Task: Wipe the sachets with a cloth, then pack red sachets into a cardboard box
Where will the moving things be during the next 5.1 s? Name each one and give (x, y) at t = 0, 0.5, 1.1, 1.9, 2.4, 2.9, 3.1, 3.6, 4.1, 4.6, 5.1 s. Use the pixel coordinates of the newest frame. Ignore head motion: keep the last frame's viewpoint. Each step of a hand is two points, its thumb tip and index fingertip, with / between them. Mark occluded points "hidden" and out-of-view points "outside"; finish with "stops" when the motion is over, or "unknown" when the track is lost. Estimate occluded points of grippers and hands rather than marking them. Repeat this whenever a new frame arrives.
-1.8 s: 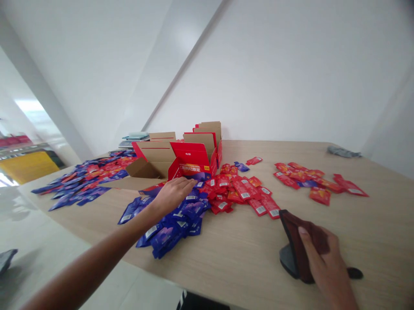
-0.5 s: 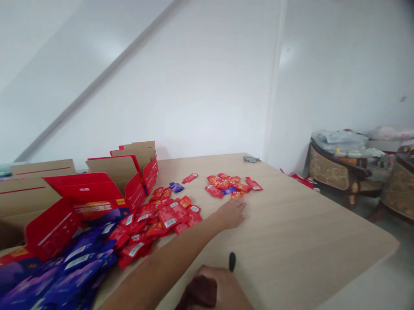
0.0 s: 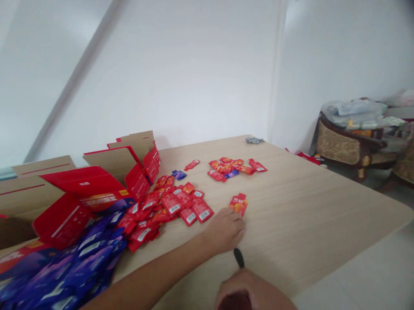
brown and grey cloth: (234, 302) (226, 288) (219, 276) (224, 240) (212, 285) (235, 222) (254, 229) (262, 232) (261, 231) (261, 231) (258, 234)
red sachet: (238, 206) (220, 276) (219, 303) (221, 281) outside (222, 280) (219, 281) outside outside (173, 306) (170, 300)
left hand: (245, 232)/(242, 230) outside outside outside outside outside outside outside (162, 289)/(165, 263) (172, 284)/(177, 261) outside

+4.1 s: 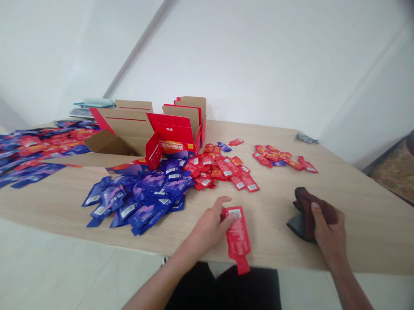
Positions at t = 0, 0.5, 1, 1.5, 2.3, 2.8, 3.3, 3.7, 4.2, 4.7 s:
brown and grey cloth: (309, 215) (308, 215) (306, 216) (227, 235) (233, 220) (276, 221) (279, 221) (279, 222) (277, 220) (274, 222)
red sachet: (237, 237) (231, 230) (229, 226) (227, 227) (226, 231) (227, 227) (225, 237) (195, 210) (161, 158) (179, 158)
left hand: (233, 216)/(232, 203) (233, 217)/(235, 206) (227, 273)/(237, 257) (225, 270)/(234, 261) (223, 267)/(233, 259) (228, 263)/(236, 252) (232, 258)/(230, 257) (186, 194)/(191, 192) (161, 152)/(166, 151) (173, 160)/(180, 156)
right hand: (314, 206)/(323, 206) (314, 205)/(323, 206) (309, 205)/(323, 206) (226, 231)/(226, 222) (231, 217)/(233, 208) (276, 210)/(287, 207) (281, 209)/(288, 208) (282, 209)/(287, 208) (282, 208)/(284, 207) (281, 207)/(282, 205)

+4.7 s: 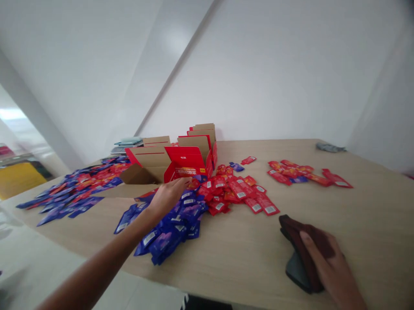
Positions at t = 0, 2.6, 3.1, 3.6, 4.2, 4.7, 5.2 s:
brown and grey cloth: (304, 253) hidden hidden hidden (294, 247) (300, 285) (303, 234)
blue sachet: (237, 167) (256, 165) (310, 205) (307, 261) (299, 272) (289, 249) (294, 263)
left hand: (188, 186)/(194, 181) (263, 176)/(262, 172) (309, 227)/(312, 223) outside/(322, 297) outside/(313, 308) outside outside

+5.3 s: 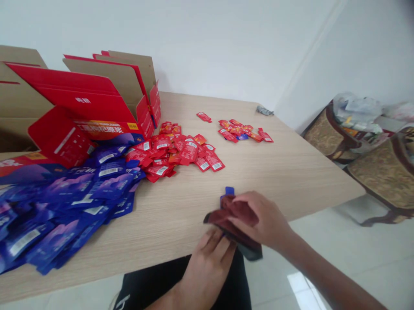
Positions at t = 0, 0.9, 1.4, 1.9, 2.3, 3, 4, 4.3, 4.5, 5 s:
brown and grey cloth: (234, 226) (260, 190) (260, 190) (260, 191) (238, 203) (218, 185) (242, 201) stops
blue sachet: (228, 201) (229, 219) (210, 220) (210, 208) (209, 212) (208, 213) (208, 210) (207, 224) (203, 243) (154, 197)
left hand: (234, 254)/(237, 242) (225, 244)/(236, 231) (209, 198)/(212, 196) (220, 236)/(222, 217) (209, 270)/(219, 253) (208, 266)/(214, 258) (212, 251)/(218, 232) (196, 260)/(208, 247) (174, 252)/(181, 235) (132, 186)/(135, 192)
right hand: (232, 212)/(235, 200) (261, 180)/(269, 177) (262, 180)/(269, 177) (261, 180)/(268, 177) (236, 202)/(243, 190) (216, 188)/(220, 177) (244, 186)/(247, 182) stops

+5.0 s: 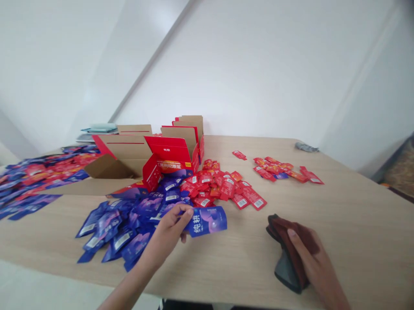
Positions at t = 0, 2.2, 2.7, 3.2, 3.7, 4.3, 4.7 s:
brown and grey cloth: (290, 251) (289, 257) (282, 259) (283, 250) (301, 271) (345, 295) (314, 256)
blue sachet: (206, 221) (180, 206) hidden hidden hidden hidden hidden
red sachet: (264, 174) (264, 174) (264, 174) (266, 170) (278, 188) (283, 236) (277, 246)
left hand: (195, 209)/(193, 214) (177, 201)/(177, 199) (278, 205)/(273, 209) (278, 188)/(274, 179) (293, 209)/(288, 197) (289, 275)/(288, 256) (278, 290)/(282, 274)
right hand: (292, 232)/(293, 226) (287, 233)/(287, 228) (284, 258)/(280, 252) (279, 269)/(274, 250) (309, 293)/(293, 270) (356, 279)/(336, 264) (308, 245)/(314, 235)

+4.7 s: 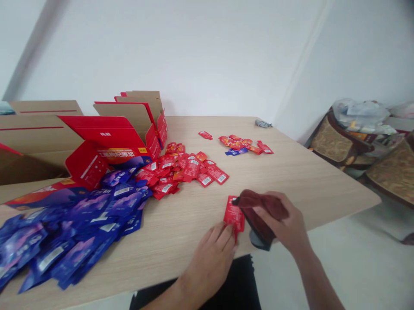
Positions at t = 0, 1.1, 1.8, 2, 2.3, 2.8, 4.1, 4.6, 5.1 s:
brown and grey cloth: (260, 215) (236, 201) (235, 207) (246, 189) (262, 199) (263, 196) (209, 247) (216, 204) (211, 228)
red sachet: (234, 214) (231, 218) (230, 219) (231, 218) (230, 218) (221, 238) (207, 220) (203, 234) (201, 243)
left hand: (234, 249)/(238, 235) (238, 260)/(235, 240) (238, 260)/(235, 240) (238, 260)/(235, 240) (236, 258)/(239, 239) (208, 225)/(212, 223) (209, 283)/(217, 268) (204, 279)/(216, 262) (204, 279)/(216, 263)
right hand: (256, 208)/(261, 199) (234, 197)/(236, 190) (231, 199)/(233, 192) (244, 183)/(251, 177) (262, 188)/(271, 185) (263, 188)/(270, 184) (211, 242)/(212, 230) (214, 201)/(216, 192) (208, 226)/(209, 216)

